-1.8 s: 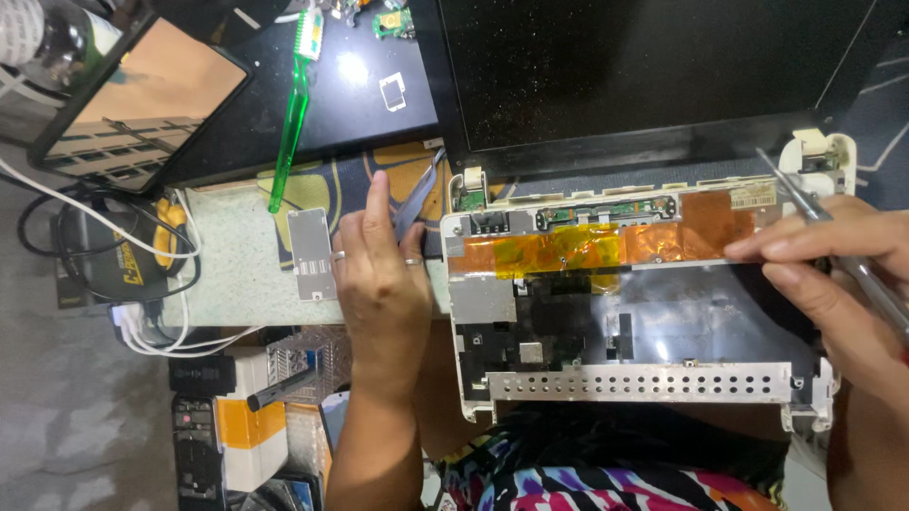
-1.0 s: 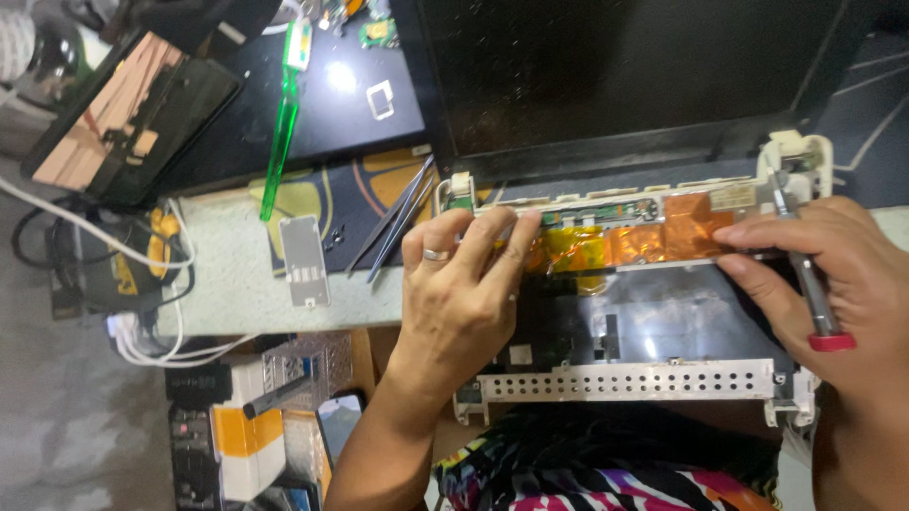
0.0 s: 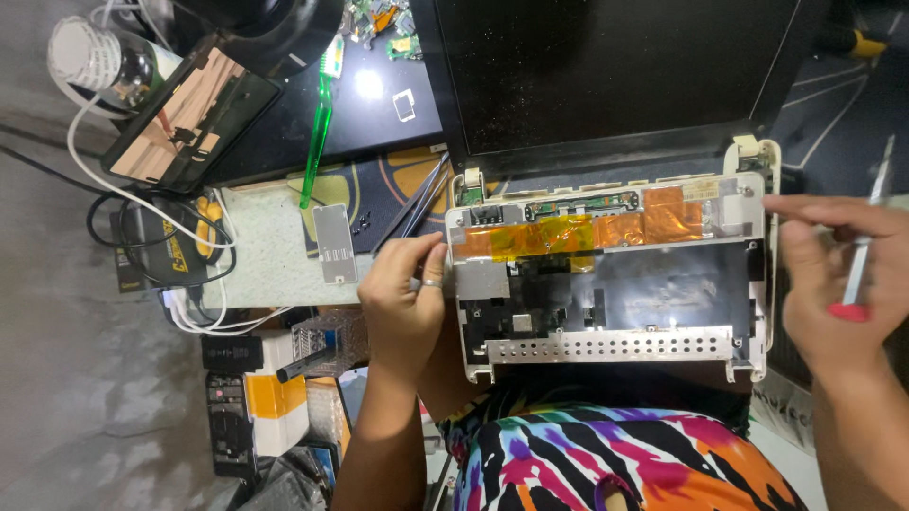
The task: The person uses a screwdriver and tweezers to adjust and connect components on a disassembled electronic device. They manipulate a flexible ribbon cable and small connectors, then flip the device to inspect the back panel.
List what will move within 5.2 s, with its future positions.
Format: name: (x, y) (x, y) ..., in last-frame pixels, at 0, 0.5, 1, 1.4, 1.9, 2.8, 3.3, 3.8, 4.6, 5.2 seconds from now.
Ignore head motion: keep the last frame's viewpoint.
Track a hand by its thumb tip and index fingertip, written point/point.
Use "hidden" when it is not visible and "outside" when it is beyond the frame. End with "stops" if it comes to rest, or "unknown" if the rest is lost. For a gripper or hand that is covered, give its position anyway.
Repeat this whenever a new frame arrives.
silver precision screwdriver with red cap: (864, 244) (816, 247) (877, 237) outside outside (879, 228) (887, 249) (894, 267) (891, 205) (902, 268)
cream laptop palmrest cover with perforated metal plate: (606, 277) (610, 276) (616, 232) (632, 231) (625, 216) (626, 241) (647, 280) (643, 228) (624, 159) (652, 205)
left hand: (441, 247)/(435, 239) (463, 254)/(446, 211) (438, 224)/(424, 182) (438, 221)/(419, 179) (427, 237)/(423, 195) (440, 246)/(449, 205) (453, 270)/(448, 232) (467, 293)/(457, 266) (443, 238)/(409, 191) (485, 284)/(461, 236)
right hand: (785, 229)/(808, 222) (743, 244)/(764, 230) (810, 222)/(825, 196) (851, 198)/(858, 186) (843, 199)/(866, 195) (796, 223)/(837, 216) (830, 241)/(845, 234) (819, 255)/(851, 252) (855, 166)/(842, 168) (849, 225)/(862, 229)

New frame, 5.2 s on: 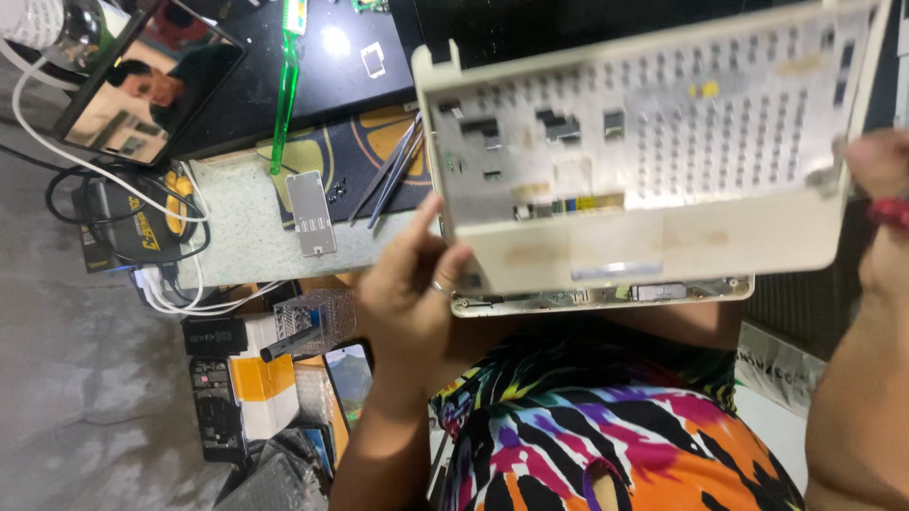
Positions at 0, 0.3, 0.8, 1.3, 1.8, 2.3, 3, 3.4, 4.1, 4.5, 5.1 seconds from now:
silver precision screwdriver with red cap: (895, 213) (861, 231) (829, 223) (820, 228) (825, 230) (822, 239) (826, 242) (871, 214) (848, 109) (822, 119) (820, 125)
cream laptop palmrest cover with perforated metal plate: (639, 159) (622, 205) (604, 211) (605, 216) (612, 220) (618, 226) (620, 231) (614, 219) (605, 215) (612, 225) (608, 229)
left hand: (466, 250)/(437, 199) (468, 277)/(443, 228) (462, 281)/(441, 234) (461, 277)/(439, 233) (448, 255)/(432, 227) (439, 169)/(425, 133) (435, 160)/(426, 134) (435, 159)/(430, 135) (432, 154)/(430, 129) stops
right hand: (841, 172)/(854, 175) (805, 211)/(828, 208) (768, 207)/(793, 208) (769, 220)/(784, 218) (775, 220)/(790, 197) (778, 221)/(786, 198) (789, 226)/(799, 199) (810, 164)/(821, 159) (771, 111)/(811, 94) (754, 127)/(799, 101) (751, 119)/(798, 101)

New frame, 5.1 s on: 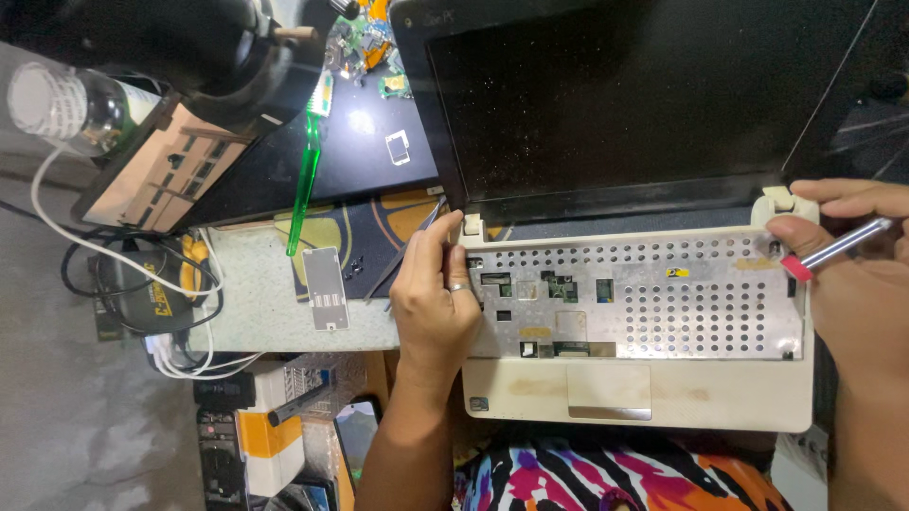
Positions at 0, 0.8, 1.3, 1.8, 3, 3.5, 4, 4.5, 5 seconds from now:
silver precision screwdriver with red cap: (855, 237) (859, 236) (848, 251) (843, 252) (782, 218) (704, 288) (700, 274) (699, 276) (687, 271)
cream laptop palmrest cover with perforated metal plate: (632, 326) (634, 328) (642, 329) (641, 326) (629, 311) (637, 309) (632, 309) (631, 310) (631, 302)
left hand: (451, 245)/(454, 218) (446, 243)/(443, 219) (451, 248)/(443, 224) (459, 249)/(451, 240) (459, 280)/(456, 269) (459, 286)/(452, 264) (458, 287)/(455, 269) (515, 276)/(540, 229) (564, 261)/(602, 200)
right hand: (783, 221)/(832, 209) (793, 218)/(824, 216) (794, 221)/(819, 204) (802, 216)/(804, 195) (775, 234)/(760, 229) (674, 312)/(678, 270) (658, 310)/(676, 264) (665, 308)/(671, 263) (680, 299)/(653, 239)

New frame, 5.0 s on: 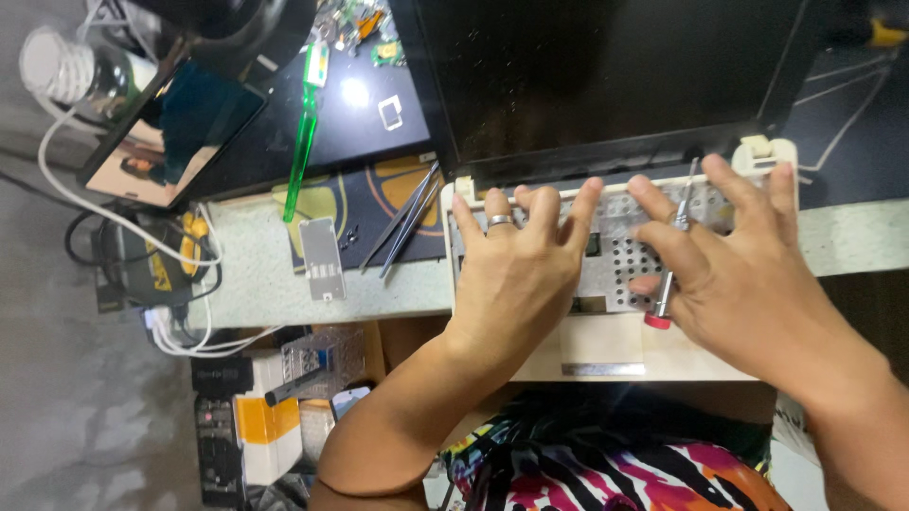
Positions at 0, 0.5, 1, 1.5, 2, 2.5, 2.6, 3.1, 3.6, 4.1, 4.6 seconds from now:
silver precision screwdriver with red cap: (676, 248) (682, 256) (678, 250) (675, 252) (681, 247) (682, 248) (681, 249) (681, 249) (701, 246) (717, 243) (711, 236)
left hand: (556, 239)/(591, 176) (533, 225)/(535, 186) (540, 371)/(538, 329) (499, 374)/(512, 356) (549, 381)/(560, 356) (611, 382)/(618, 354) (622, 387)/(629, 357) (665, 391)/(679, 360) (749, 394)/(738, 369) (766, 396)/(755, 357) (759, 392)/(753, 350)
right hand: (671, 279)/(642, 217) (647, 292)/(646, 225) (652, 291)/(642, 233) (658, 290)/(640, 235) (651, 287)/(641, 233) (648, 291)/(644, 237) (645, 290)/(647, 239) (657, 285)/(645, 237) (695, 285)/(659, 246) (676, 269)/(672, 224) (667, 270)/(674, 225)

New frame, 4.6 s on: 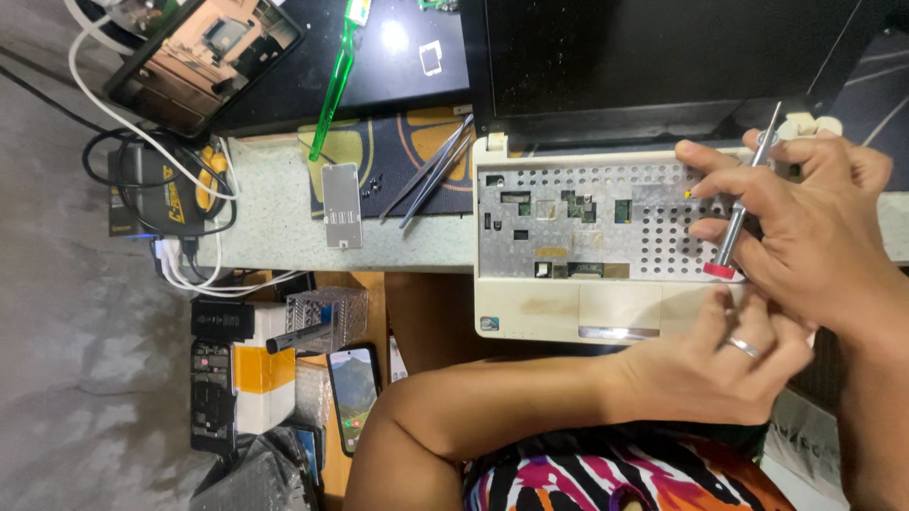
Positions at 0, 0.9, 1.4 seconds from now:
left hand: (782, 347)/(781, 304) (475, 246)/(469, 198) (468, 189)/(478, 132)

